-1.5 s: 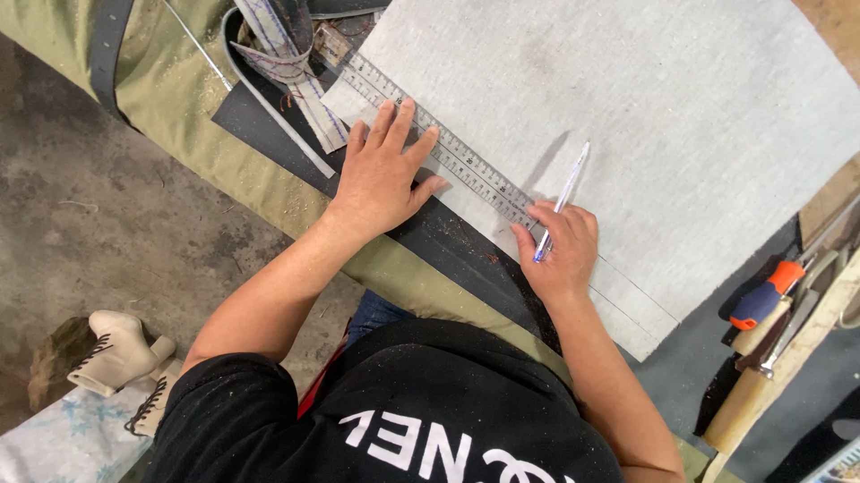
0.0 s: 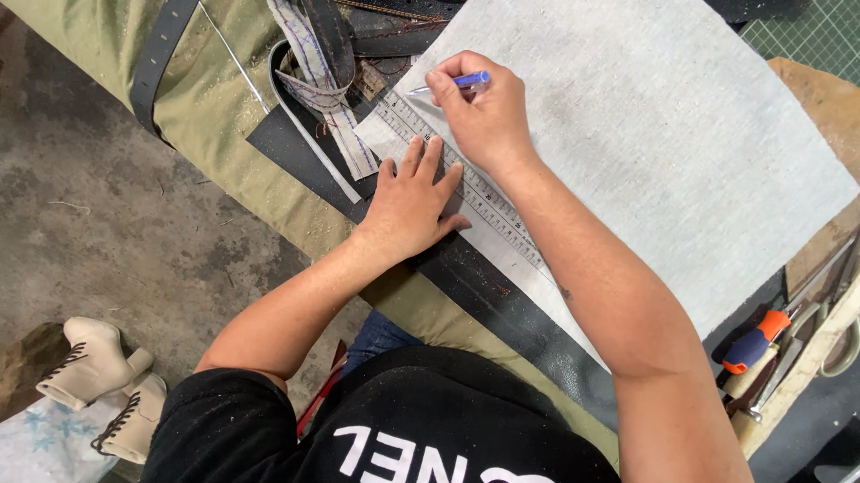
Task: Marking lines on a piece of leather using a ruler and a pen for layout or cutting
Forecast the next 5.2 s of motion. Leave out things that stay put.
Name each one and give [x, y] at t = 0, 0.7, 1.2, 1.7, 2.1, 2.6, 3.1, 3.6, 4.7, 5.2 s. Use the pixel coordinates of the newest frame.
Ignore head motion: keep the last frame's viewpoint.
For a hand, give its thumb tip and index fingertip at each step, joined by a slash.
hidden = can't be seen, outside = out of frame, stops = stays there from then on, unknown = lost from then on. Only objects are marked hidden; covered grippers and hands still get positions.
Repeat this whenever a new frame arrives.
clear ballpoint pen with blue end: [451, 83] [443, 90] [442, 94] [440, 95] [468, 108] [486, 131] [553, 205] [523, 173] [607, 273] [568, 230]
right hand: [431, 71]/[433, 89] [420, 82]/[422, 96] [417, 86]/[421, 100] [416, 91]/[421, 102] [443, 105]/[446, 120] [466, 126]/[465, 138] [533, 195]/[534, 203] [503, 166]/[503, 179] [582, 262]/[582, 270] [549, 228]/[552, 239]

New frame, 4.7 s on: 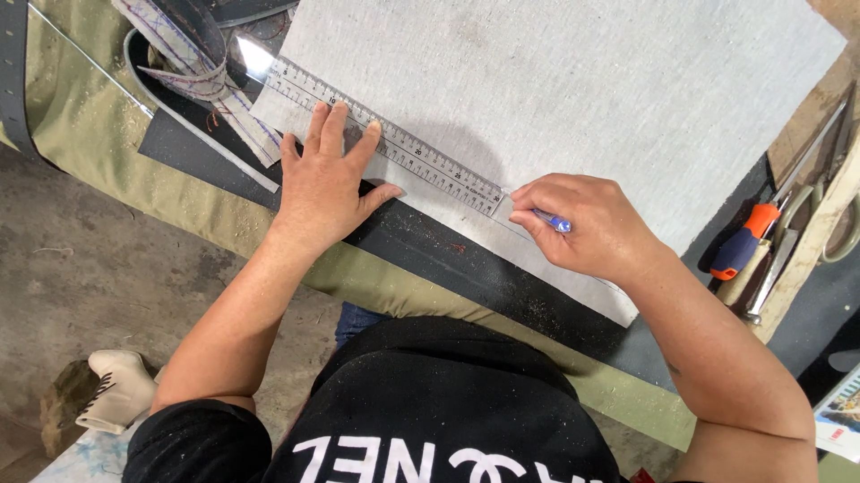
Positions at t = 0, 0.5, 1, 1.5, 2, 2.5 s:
clear ballpoint pen with blue end: [542, 213] [490, 175] [379, 109] [267, 35] [320, 65] [431, 126]
right hand: [513, 207]/[516, 216] [468, 178]/[475, 189] [361, 122]/[382, 129] [235, 48]/[256, 51] [284, 66]/[300, 79] [381, 111]/[399, 120]

